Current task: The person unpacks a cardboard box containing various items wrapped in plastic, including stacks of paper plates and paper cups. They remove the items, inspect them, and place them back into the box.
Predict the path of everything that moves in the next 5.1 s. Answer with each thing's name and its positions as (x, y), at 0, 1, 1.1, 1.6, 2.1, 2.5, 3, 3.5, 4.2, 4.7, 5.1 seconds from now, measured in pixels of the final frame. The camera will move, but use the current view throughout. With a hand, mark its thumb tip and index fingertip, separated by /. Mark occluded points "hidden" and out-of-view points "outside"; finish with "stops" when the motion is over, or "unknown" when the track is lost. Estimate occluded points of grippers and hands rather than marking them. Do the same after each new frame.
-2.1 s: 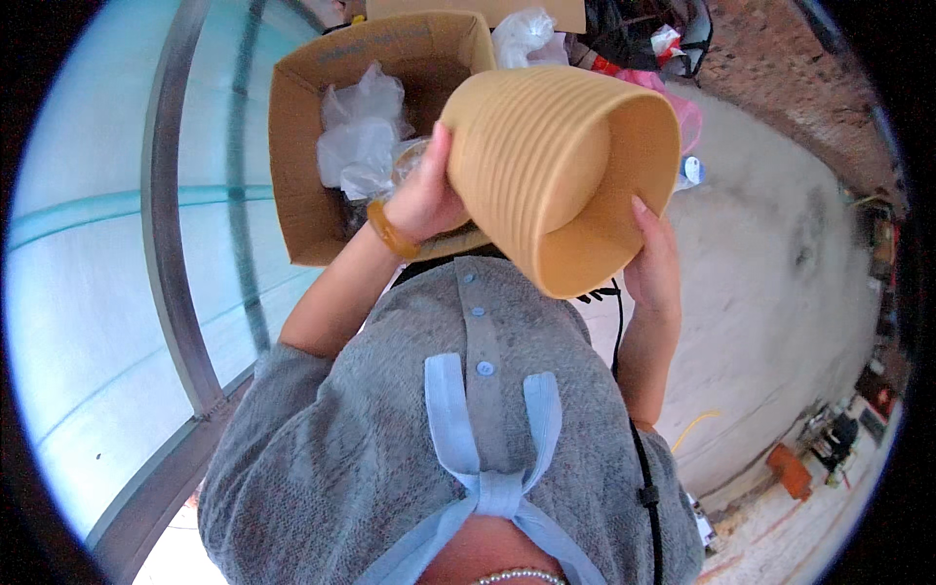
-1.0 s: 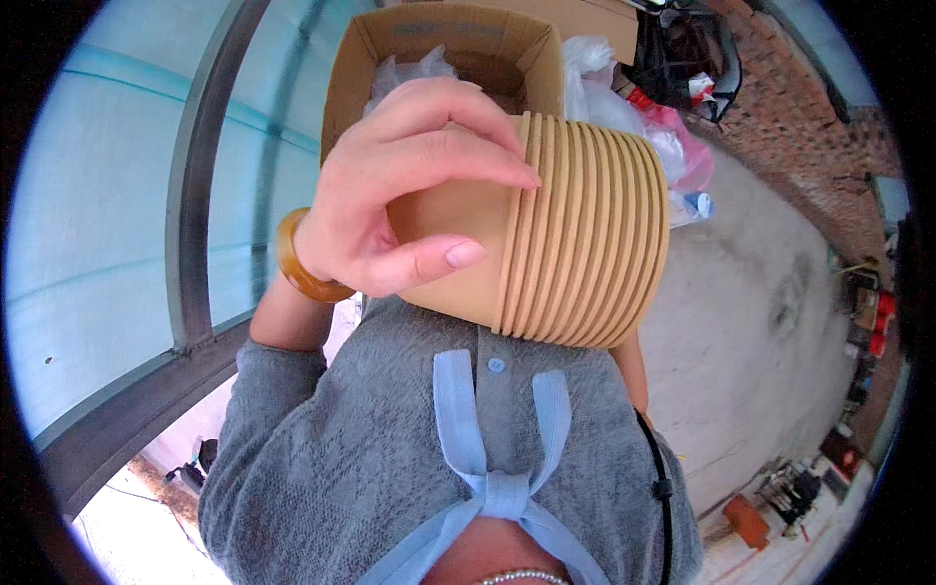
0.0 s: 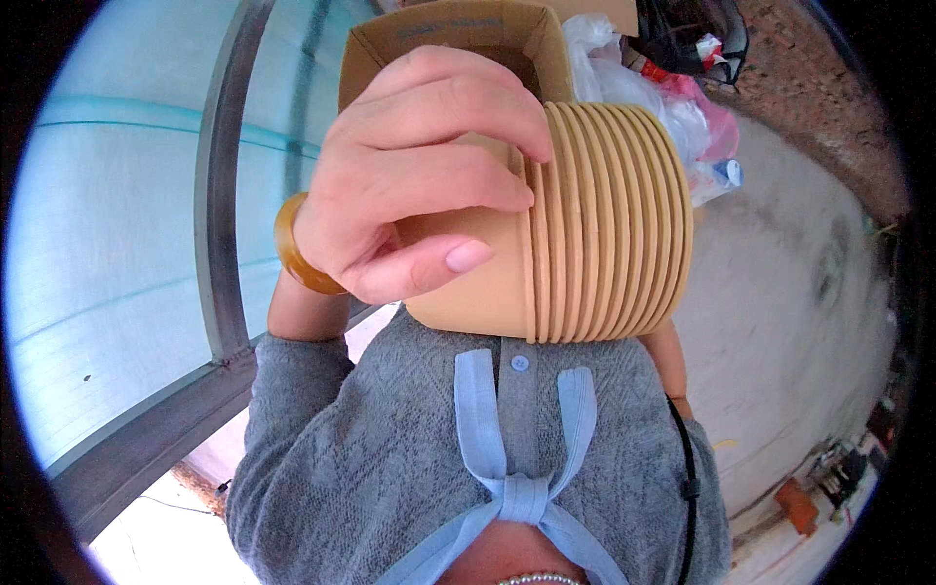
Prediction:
short stack of kraft paper bowls: (553, 227) (562, 216) (564, 217) (570, 210) (575, 204) (576, 204) (574, 197) (575, 196) (571, 200) (569, 203) (580, 201)
left hand: (471, 268)/(505, 188) (515, 265)/(546, 159) (524, 267)/(556, 167) (538, 256)/(578, 156) (558, 238)/(598, 152) (570, 243)/(610, 145) (576, 230)/(612, 139) (582, 230)/(619, 145) (590, 236)/(638, 150) (600, 244)/(651, 150) (606, 249)/(659, 148)
right hand: (645, 209)/(629, 193) (630, 197)/(612, 181) (614, 185)/(594, 168) (599, 166)/(572, 148) (596, 170)/(567, 157) (595, 170)/(565, 156) (588, 173)/(564, 160) stops

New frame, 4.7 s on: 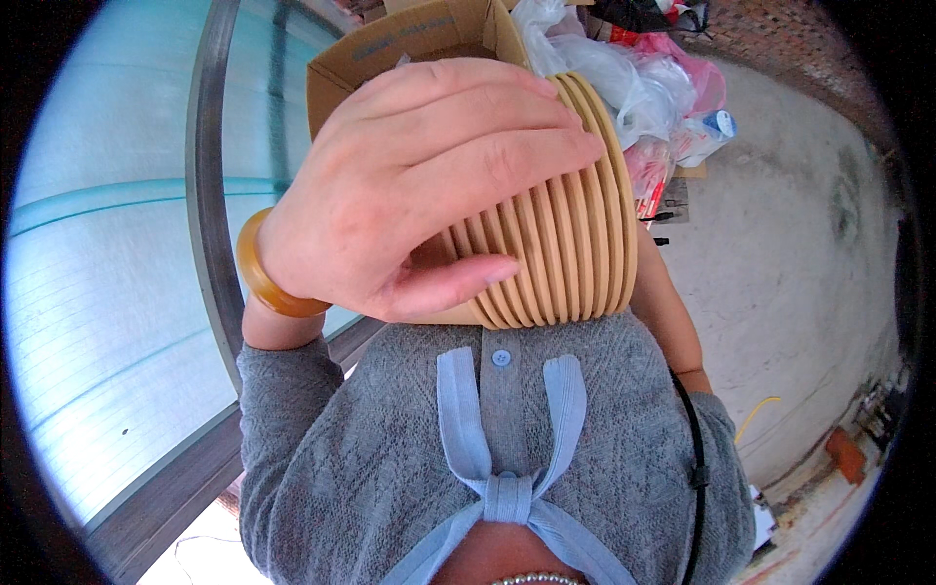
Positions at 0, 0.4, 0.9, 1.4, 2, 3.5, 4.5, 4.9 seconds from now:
short stack of kraft paper bowls: (509, 209) (513, 205) (611, 111) (598, 129) (440, 154) (481, 163) stops
clear plastic bag: (579, 53) (579, 53) (579, 53) (579, 53) (579, 53) (647, 8) (379, 50) (356, 114)
left hand: (520, 256)/(565, 141) (534, 257)/(580, 135) (383, 158)/(370, 123) (472, 204)/(473, 190) (407, 202)/(394, 177) (539, 13)/(553, 20) (290, 27)/(305, 12) (306, 133)/(314, 129)
right hand: (551, 159)/(524, 154) (551, 155)/(523, 154) (671, 145)/(648, 134) (658, 146)/(653, 134) (519, 161)/(523, 106) (752, 122)/(757, 137) (590, 62)/(612, 29) (513, 148)/(516, 123)

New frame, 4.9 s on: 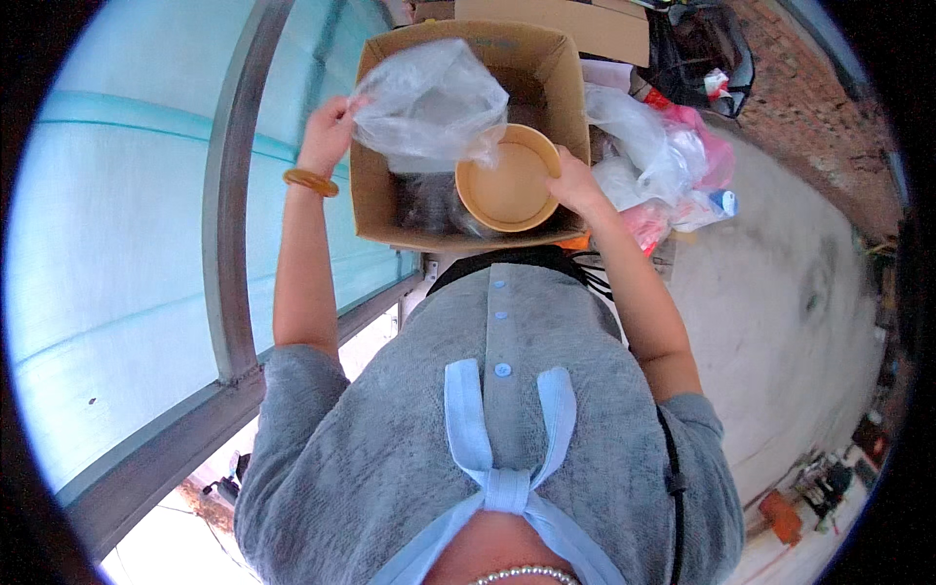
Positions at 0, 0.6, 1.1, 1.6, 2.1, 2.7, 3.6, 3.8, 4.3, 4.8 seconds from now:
short stack of kraft paper bowls: (507, 178) (555, 136) (447, 169) (457, 99) (445, 170) (463, 179) (480, 153) (481, 147) (489, 184) (470, 173)
clear plastic bag: (430, 105) (398, 132) (401, 103) (335, 102) (371, 73) (347, 170) (394, 94) (405, 109) (472, 133) (468, 157)
left hand: (356, 107)/(364, 105) (330, 147)/(340, 144) (375, 121)/(391, 109) (452, 241)/(467, 194) (349, 208)/(369, 176) (339, 182)/(350, 162) (411, 167)/(423, 139) (466, 183)/(488, 155) (461, 200)/(438, 170) (421, 195)/(424, 179)
right hand: (541, 175)/(547, 153) (603, 155)/(598, 143) (493, 150)/(486, 132) (489, 137)/(462, 134) (488, 162)/(466, 160) (513, 170)/(501, 162) (528, 161)/(528, 142) (538, 155)/(537, 136) (553, 175)/(553, 165) (546, 156)/(544, 161)

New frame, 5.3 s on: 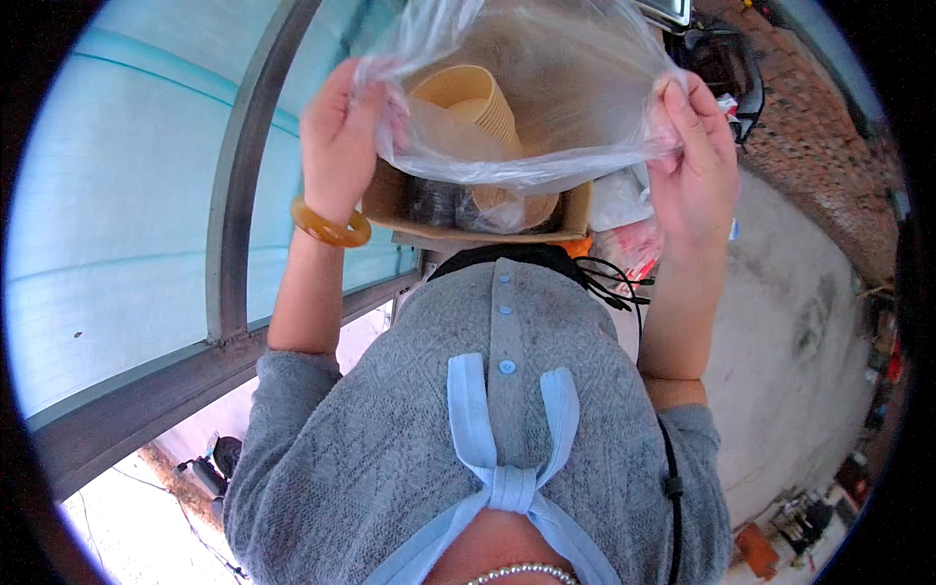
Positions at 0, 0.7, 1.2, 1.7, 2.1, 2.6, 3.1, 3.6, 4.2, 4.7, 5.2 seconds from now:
short stack of kraft paper bowls: (462, 117) (489, 188) (532, 165) (528, 171) (511, 179) (512, 176) (499, 212) (482, 220) (511, 219) (522, 229) (505, 203)
clear plastic bag: (524, 95) (529, 165) (531, 184) (527, 177) (529, 196) (522, 174) (508, 205) (508, 216) (537, 231) (549, 235) (512, 210)
long plastic-sleeved stack of kraft paper bowls: (515, 202) hidden hidden hidden hidden hidden (515, 187) (515, 192) (525, 158) (526, 158) (520, 142)
left hand: (380, 85)/(401, 67) (503, 154)/(501, 116) (497, 210)/(499, 180) (499, 205)/(505, 156) (513, 214)/(517, 170) (546, 221)/(527, 198) (494, 240)/(494, 234) (489, 243)/(488, 237) (531, 252)/(525, 243) (538, 259)/(536, 246) (517, 262)/(515, 255)
right hand: (678, 92)/(656, 88) (559, 180)/(554, 166) (553, 194)/(547, 185) (520, 191)/(523, 190) (541, 165)/(540, 155) (497, 131)/(507, 136) (490, 186)/(508, 198) (507, 169)/(521, 168) (519, 105)/(536, 104) (494, 143)/(510, 127) (519, 218)/(514, 178)

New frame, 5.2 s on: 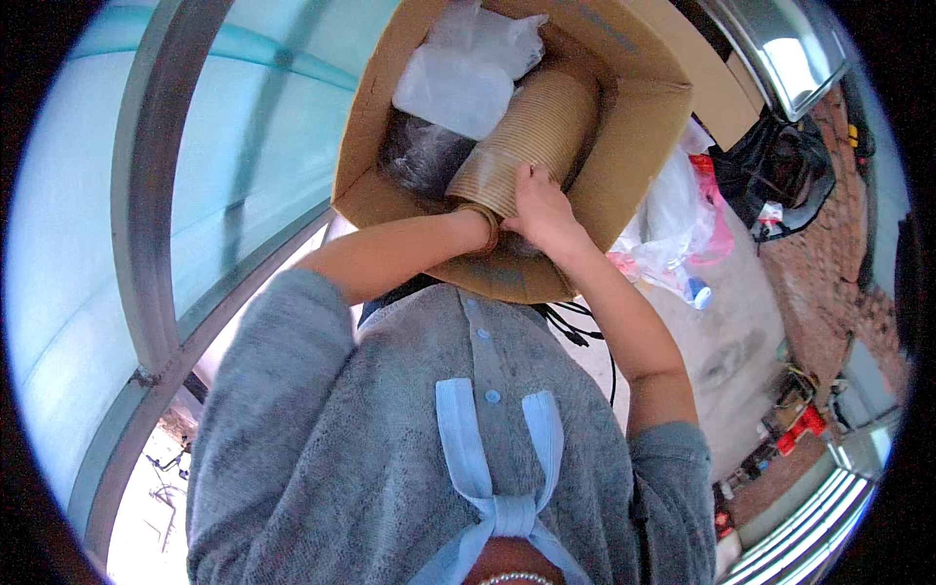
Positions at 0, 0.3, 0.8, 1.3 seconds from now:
clear plastic bag: (505, 197) (503, 197) (523, 213) (521, 216)
left hand: (486, 247)/(486, 234) (473, 206)/(457, 194) (485, 188)/(470, 195) (480, 190)/(482, 198)
right hand: (511, 222)/(525, 175) (507, 226)/(523, 174) (549, 71)/(581, 67) (536, 71)/(577, 62)

